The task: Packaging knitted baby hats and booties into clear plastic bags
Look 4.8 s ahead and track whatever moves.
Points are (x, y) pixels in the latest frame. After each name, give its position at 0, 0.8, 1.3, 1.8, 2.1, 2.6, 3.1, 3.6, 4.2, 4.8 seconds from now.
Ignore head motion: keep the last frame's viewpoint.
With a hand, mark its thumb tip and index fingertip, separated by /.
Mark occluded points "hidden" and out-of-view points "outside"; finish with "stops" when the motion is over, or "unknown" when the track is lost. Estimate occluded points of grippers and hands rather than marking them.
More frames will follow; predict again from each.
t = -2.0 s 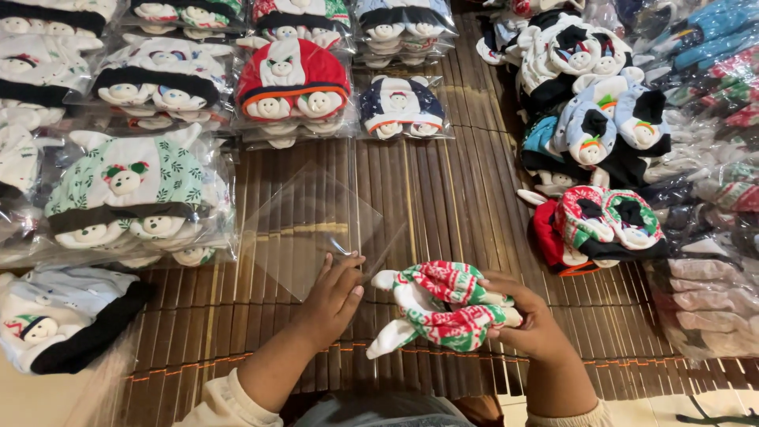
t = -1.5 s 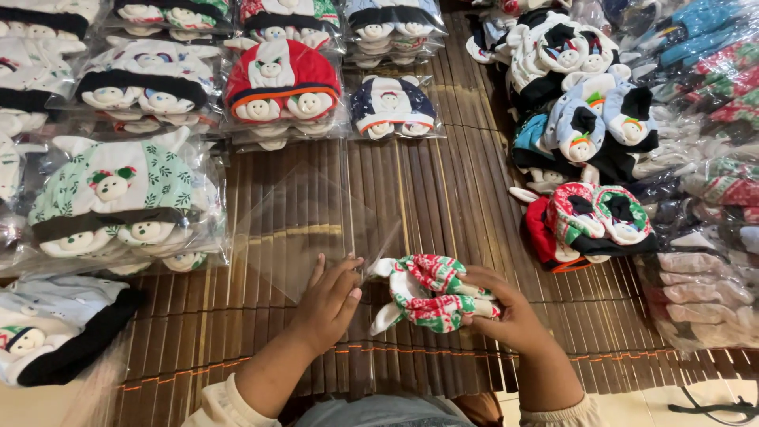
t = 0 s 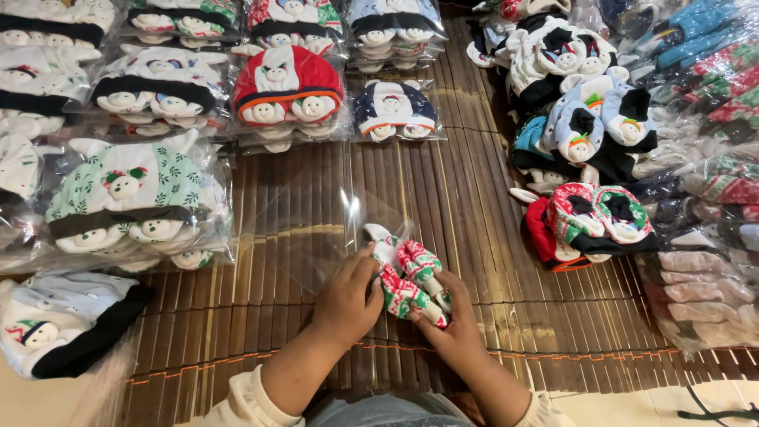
red, green and white knitted baby hat and booties set: (406, 278) (392, 265) (389, 260) (376, 255) (373, 243) (372, 240) (374, 241) (374, 239) (367, 235) (364, 229)
clear plastic bag: (338, 235) (341, 235) (340, 233) (346, 232) (368, 235) (372, 238) (368, 239) (369, 238) (363, 234) (362, 233)
left hand: (375, 283)/(374, 267) (396, 294)/(406, 263) (382, 294)/(389, 255) (390, 291)/(401, 264) (411, 311)/(427, 284) (414, 317)/(427, 281) (407, 307)/(423, 276) (414, 298)/(418, 266) (419, 301)/(430, 271) (390, 306)/(398, 270)
right hand: (414, 317)/(438, 273) (422, 314)/(434, 270) (418, 307)/(430, 265) (407, 303)/(417, 260) (399, 293)/(408, 256) (393, 289)/(401, 251) (403, 320)/(400, 297) (385, 300)/(382, 279) (349, 278)/(342, 253) (354, 285)/(342, 256)

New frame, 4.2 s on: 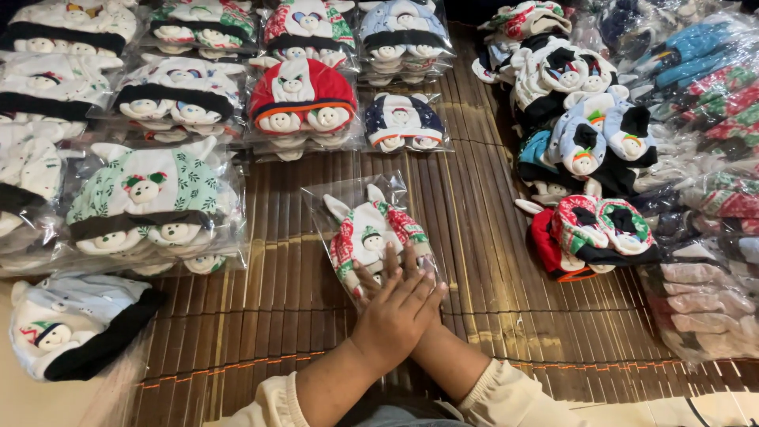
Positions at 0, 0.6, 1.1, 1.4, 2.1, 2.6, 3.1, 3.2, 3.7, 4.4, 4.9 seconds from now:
red, green and white knitted baby hat and booties set: (377, 244) (374, 238) (368, 228) stops
left hand: (430, 311)/(441, 282) (400, 315)/(409, 280) (396, 314)/(409, 280) (398, 315)/(413, 283) (387, 312)/(401, 279) (328, 262)/(320, 237) (322, 251)/(309, 233) (317, 252)/(305, 233) (346, 223)/(340, 189) (366, 224)/(360, 189) (366, 224)/(360, 193)
right hand: (359, 287)/(354, 262) (364, 294)/(353, 265) (351, 271)/(344, 252) (344, 265)/(338, 254) (380, 303)/(367, 268) (449, 251)/(443, 254) (419, 241)/(418, 242) (420, 243)/(420, 244) (412, 203)/(419, 197) (367, 219)/(369, 189) (367, 219)/(368, 192)

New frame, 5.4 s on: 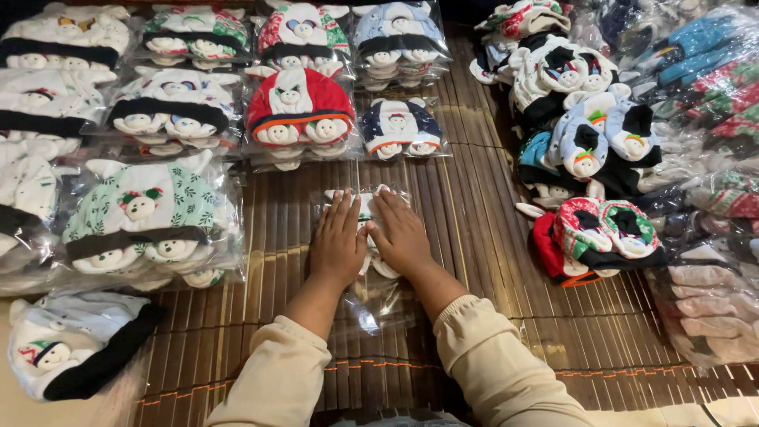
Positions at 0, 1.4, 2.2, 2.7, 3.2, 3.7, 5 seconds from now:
red, green and white knitted baby hat and booties set: (366, 231) (369, 238) (370, 242) (370, 239) (373, 233) (377, 217) (378, 236)
clear plastic bag: (369, 257) (374, 263) (375, 265) (373, 260) (374, 248) (377, 219) (378, 235)
left hand: (363, 228)/(359, 196) (320, 287)/(320, 284) (323, 294)/(324, 287) (317, 284)/(321, 283) (317, 269)/(324, 266) (320, 268)/(328, 259) (330, 269)/(325, 270)
right hand: (368, 224)/(373, 195) (431, 280)/(431, 278) (429, 279)/(428, 278) (427, 277)/(428, 272) (434, 264)/(435, 261) (442, 260)/(444, 253) (436, 261)/(437, 267)

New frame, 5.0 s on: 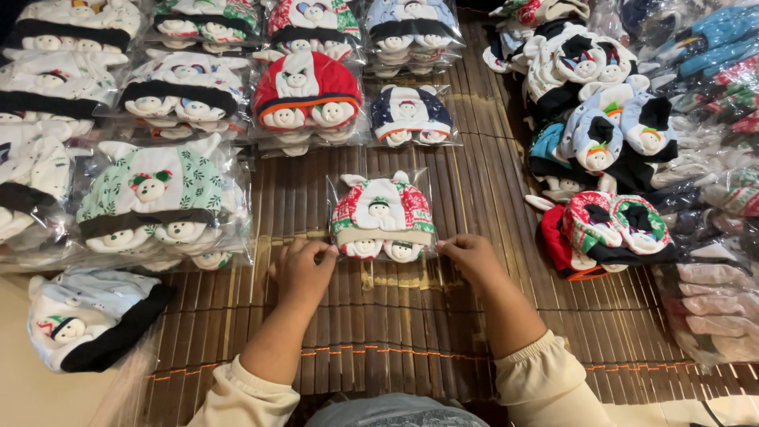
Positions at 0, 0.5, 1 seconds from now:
left hand: (334, 251)/(329, 252) (330, 256)/(323, 257) (383, 212)/(371, 182)
right hand: (439, 245)/(440, 251) (443, 252)/(446, 256) (393, 209)/(398, 183)

